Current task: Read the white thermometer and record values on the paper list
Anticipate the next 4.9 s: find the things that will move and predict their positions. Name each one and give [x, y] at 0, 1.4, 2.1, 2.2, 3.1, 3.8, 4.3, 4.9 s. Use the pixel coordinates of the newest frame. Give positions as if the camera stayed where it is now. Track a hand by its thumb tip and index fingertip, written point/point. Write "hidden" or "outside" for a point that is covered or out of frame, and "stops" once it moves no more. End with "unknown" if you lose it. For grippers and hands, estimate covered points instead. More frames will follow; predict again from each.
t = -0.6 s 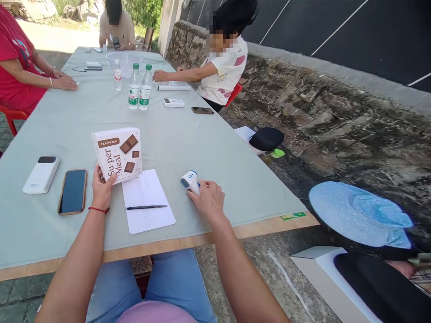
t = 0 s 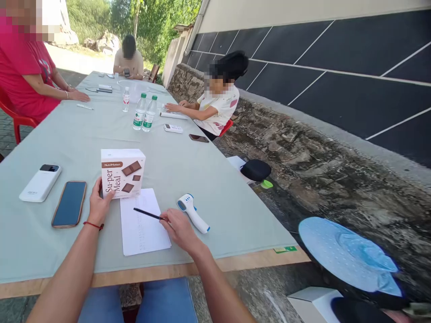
black pen: [150, 214] [162, 205] [162, 205] [162, 205] [164, 206] [164, 206] [165, 207] [168, 207]
right hand: [162, 220]/[160, 222] [152, 209]/[151, 210] [152, 210]/[151, 211] [152, 210]/[151, 211] [152, 210]/[152, 211] stops

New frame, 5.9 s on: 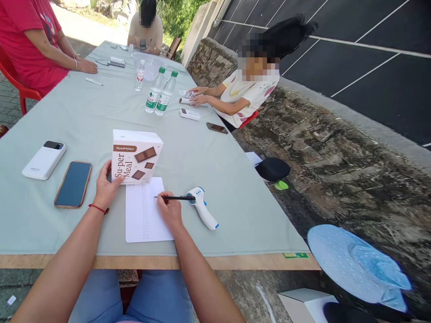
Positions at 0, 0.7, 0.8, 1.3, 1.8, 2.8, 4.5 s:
white infrared thermometer: [203, 208] [203, 208] [203, 208] [203, 208] [203, 208] [176, 195] [183, 220]
Super Meal chocolate box: [136, 158] [136, 158] [136, 158] [136, 158] [135, 158] [137, 161] [146, 181]
black pen: [175, 197] [177, 198] [177, 198] [178, 197] [160, 207] [149, 230] [149, 230]
left hand: [125, 176]/[112, 160] [125, 176]/[113, 160] [125, 176]/[113, 160] [125, 176]/[113, 160] [126, 175]/[114, 160] [124, 175]/[122, 167] unknown
right hand: [160, 198]/[158, 199] [161, 197]/[159, 198] [161, 197]/[159, 198] [162, 197]/[161, 197] [163, 214]/[161, 216] [174, 197]/[166, 202] [176, 230]/[167, 236]

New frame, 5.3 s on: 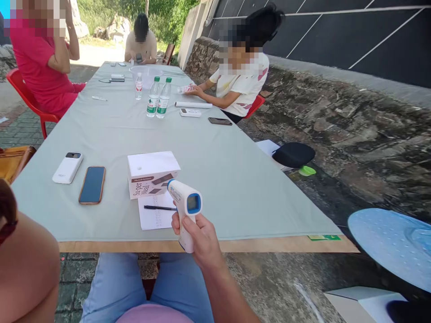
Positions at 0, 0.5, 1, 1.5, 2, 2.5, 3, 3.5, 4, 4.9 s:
white infrared thermometer: [187, 208] [184, 206] [177, 199] [167, 178] [162, 177] [160, 177] [158, 177] [159, 177] [159, 179] [169, 203]
Super Meal chocolate box: [153, 174] [153, 174] [151, 173] [144, 169] [146, 169] [144, 166] stops
right hand: [182, 217]/[176, 225] [179, 213]/[174, 222] [174, 205]/[169, 214] [162, 181]/[160, 194] [155, 180]/[154, 184] [151, 177]/[152, 182] [151, 179]/[150, 186] [151, 180]/[149, 186] [151, 182]/[150, 187] [160, 207]/[159, 217]

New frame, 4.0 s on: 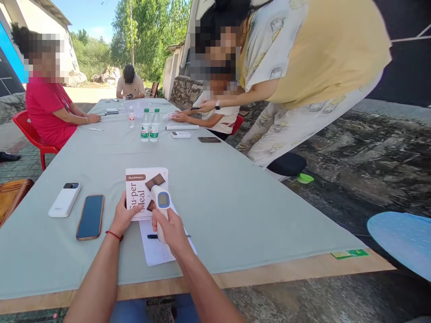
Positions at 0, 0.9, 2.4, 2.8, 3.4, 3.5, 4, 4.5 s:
white infrared thermometer: [161, 205] [174, 234] [214, 221] stops
Super Meal chocolate box: [145, 193] [146, 191] [138, 185] stops
black pen: [156, 236] [156, 236] [156, 236] [166, 235] [187, 214] [183, 213] stops
left hand: [144, 205]/[136, 191] [141, 201]/[135, 191] [138, 199]/[122, 188] [136, 198]/[127, 188] stops
right hand: [153, 209]/[152, 214] [165, 239]/[165, 250] [191, 232]/[187, 227] [184, 235]/[182, 239] [173, 215]/[174, 215] stops

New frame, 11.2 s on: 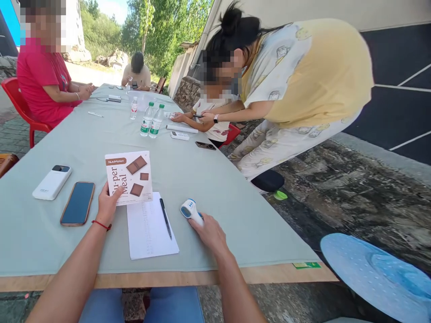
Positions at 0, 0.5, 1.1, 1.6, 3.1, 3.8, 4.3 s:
white infrared thermometer: [193, 214] [164, 207] [156, 206] [156, 207] [162, 223] [174, 229] [187, 212]
Super Meal chocolate box: [129, 178] [137, 184] [141, 185] [140, 186] [137, 183] stops
left hand: [123, 185]/[119, 180] [128, 190]/[126, 185] [131, 192]/[125, 185] [130, 192]/[126, 185] [130, 191]/[119, 181] stops
right hand: [191, 218]/[195, 218] [156, 214]/[153, 219] [149, 208]/[149, 211] [148, 208]/[148, 211] [150, 238]/[144, 243] [157, 244]/[148, 240] [189, 223]/[189, 214]

